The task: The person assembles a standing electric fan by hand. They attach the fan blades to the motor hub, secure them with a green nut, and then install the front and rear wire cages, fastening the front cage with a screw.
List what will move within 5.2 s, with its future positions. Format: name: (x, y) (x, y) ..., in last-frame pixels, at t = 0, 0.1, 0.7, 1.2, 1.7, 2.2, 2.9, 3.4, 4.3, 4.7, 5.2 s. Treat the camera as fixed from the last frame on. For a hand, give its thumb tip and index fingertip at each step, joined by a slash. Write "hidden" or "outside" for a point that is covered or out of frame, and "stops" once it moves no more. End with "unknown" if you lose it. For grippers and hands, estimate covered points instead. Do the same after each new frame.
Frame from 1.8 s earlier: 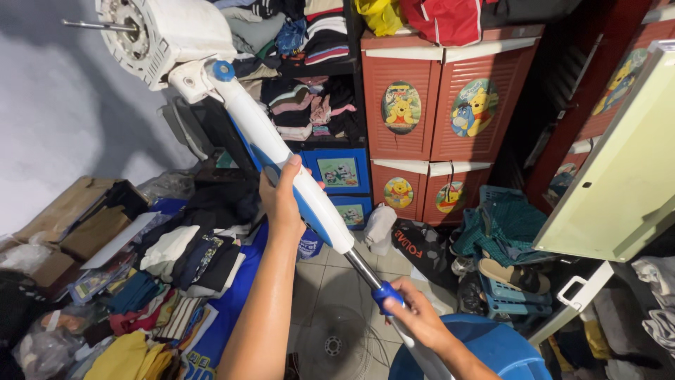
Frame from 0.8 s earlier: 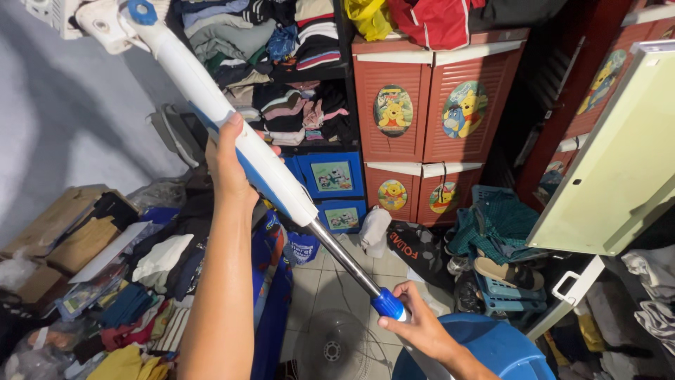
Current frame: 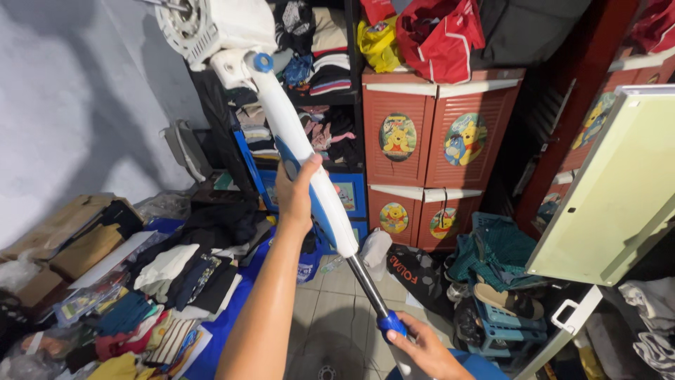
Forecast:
white and blue standing fan body: (327, 209) (332, 214) (359, 270) (359, 268) (361, 270) (363, 270) (371, 269) (371, 280) stops
left hand: (318, 157)/(313, 154) (322, 163)/(315, 159) (354, 234)/(332, 219) (355, 231)/(331, 225) (354, 231)/(334, 225) (370, 234)/(341, 228) (378, 236)/(344, 222) (379, 243)/(350, 227) stops
right hand: (388, 336)/(386, 324) (392, 334)/(385, 322) (386, 334)/(393, 317) (381, 324)/(384, 305) (378, 329)/(390, 317) (363, 331)/(385, 308) (366, 318)/(383, 298) (385, 345)/(375, 322) (377, 343)/(374, 317) (376, 343)/(394, 314) (377, 344)/(373, 308)

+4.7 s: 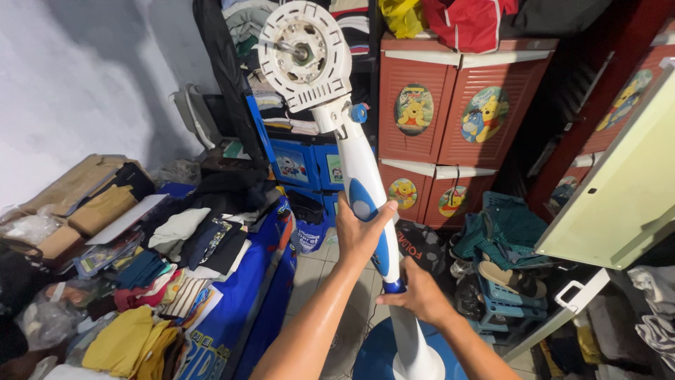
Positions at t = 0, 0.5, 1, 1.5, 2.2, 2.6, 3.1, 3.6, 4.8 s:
white and blue standing fan body: (382, 237) (383, 239) (386, 241) (385, 240) (397, 227) (400, 220) (419, 220) (441, 178) (407, 271)
gray power cord: hidden hidden hidden hidden hidden hidden hidden (367, 266) (357, 232)
left hand: (395, 205)/(364, 190) (395, 204)/(364, 191) (398, 206)/(369, 193) (391, 202)/(363, 191) (405, 182)/(381, 170) (411, 168)/(393, 163) (388, 182)/(402, 188) (368, 265)/(356, 276) (350, 233)/(348, 233)
right hand: (381, 302)/(400, 277) (384, 302)/(381, 270) (380, 299)/(383, 296) (388, 295)/(391, 293) (385, 274)/(392, 267) (385, 249)/(395, 210) (398, 225)/(418, 200) (423, 174)/(448, 138) (412, 276)/(413, 265)

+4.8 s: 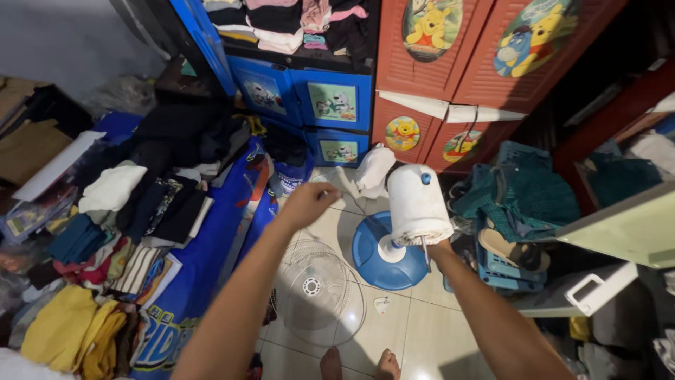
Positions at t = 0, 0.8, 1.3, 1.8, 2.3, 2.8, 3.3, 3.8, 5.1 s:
white and blue standing fan body: (406, 230) (388, 244) (396, 235) (373, 250) (386, 242) stops
gray power cord: (348, 197) (358, 236) (351, 226) (342, 276) (361, 275) (368, 194) (387, 214) stops
left hand: (338, 197)/(336, 192) (353, 223)/(354, 223) (346, 226)/(348, 222) (336, 238)/(342, 237) (326, 234)/(329, 233) (321, 201)/(325, 199) (348, 234)/(351, 234) (334, 282)/(332, 276) (311, 337)/(292, 345)
right hand: (409, 230)/(411, 217) (387, 233)/(389, 220) (394, 231)/(393, 215) (369, 248)/(369, 234) (384, 286)/(383, 284) (402, 197)/(404, 193) (408, 231)/(413, 223) (387, 285)/(397, 266) (341, 319)/(339, 299)

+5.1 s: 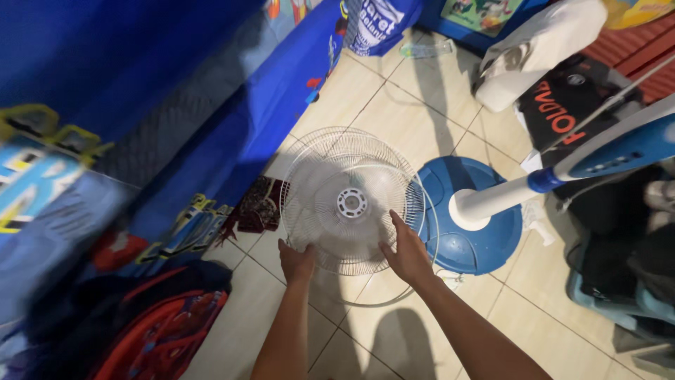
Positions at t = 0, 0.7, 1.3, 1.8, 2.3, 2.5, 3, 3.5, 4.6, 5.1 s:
white rear wire cage with open hub: (351, 203) (356, 207) (359, 212) (358, 207) (304, 109) (284, 55) outside hidden hidden hidden
thin white cage rim ring: (371, 234) (371, 234) (393, 239) (379, 249) (406, 274) stops
left hand: (311, 242)/(277, 238) (304, 246)/(295, 245) (307, 249)/(294, 253) (297, 223)/(292, 225) (224, 166)/(211, 170) (154, 149)/(150, 164) (52, 204)/(83, 190) unknown
right hand: (382, 245)/(395, 211) (371, 263)/(383, 236) (361, 323)/(360, 284) (368, 300)/(369, 273) (387, 294)/(402, 264) (406, 243)/(430, 215) outside unknown

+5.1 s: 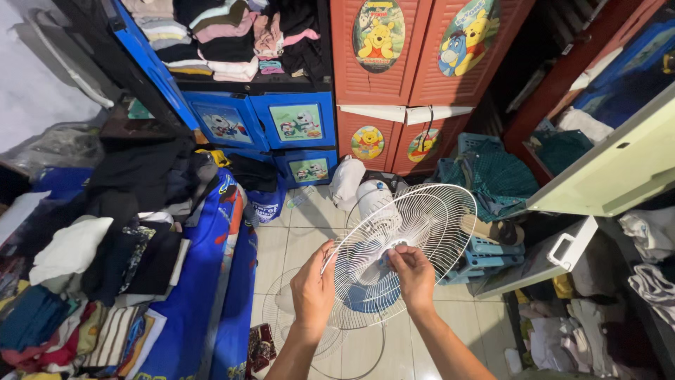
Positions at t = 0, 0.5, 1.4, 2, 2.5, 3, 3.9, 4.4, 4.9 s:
white rear wire cage with open hub: (397, 253) (403, 256) (400, 252) (406, 278) (392, 250) (386, 250) (381, 233) stops
left hand: (333, 256)/(329, 244) (331, 253)/(327, 240) (341, 266)/(336, 245) (359, 289)/(349, 267) (328, 243)/(326, 230) (322, 216)/(321, 209) (335, 209)/(331, 194) (335, 206)/(331, 191) (331, 205)/(326, 189)
right hand: (394, 252)/(396, 249) (402, 252)/(403, 247) (396, 252)/(394, 252) (398, 270)/(396, 269) (391, 246)/(390, 247) (379, 239)/(384, 239) (373, 223)/(378, 222) stops

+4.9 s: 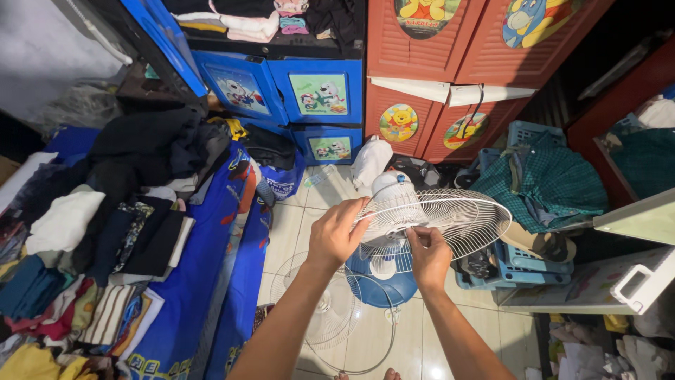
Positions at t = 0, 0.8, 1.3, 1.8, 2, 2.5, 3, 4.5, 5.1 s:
white rear wire cage with open hub: (409, 229) (440, 237) (440, 237) (440, 237) (440, 237) (440, 237) (440, 237) (427, 233) (433, 239)
translucent fan blades: (321, 302) (321, 302) (321, 302) (316, 307) (317, 307) (300, 284) (326, 322) (450, 282) (442, 273)
left hand: (369, 218)/(364, 198) (348, 335)/(345, 320) (305, 351)/(296, 343) (317, 337)/(304, 328) (322, 343)/(324, 338) (332, 358)/(327, 348) (290, 363)/(293, 340) (417, 230)/(429, 233) (425, 233)/(431, 241)
right hand: (409, 232)/(414, 232) (374, 330)/(374, 327) (331, 322)/(332, 316) (316, 307)/(315, 292) (318, 318)/(313, 295) (298, 295)/(298, 275) (327, 317)/(327, 303) (437, 292)/(449, 269) (429, 278)/(456, 260)

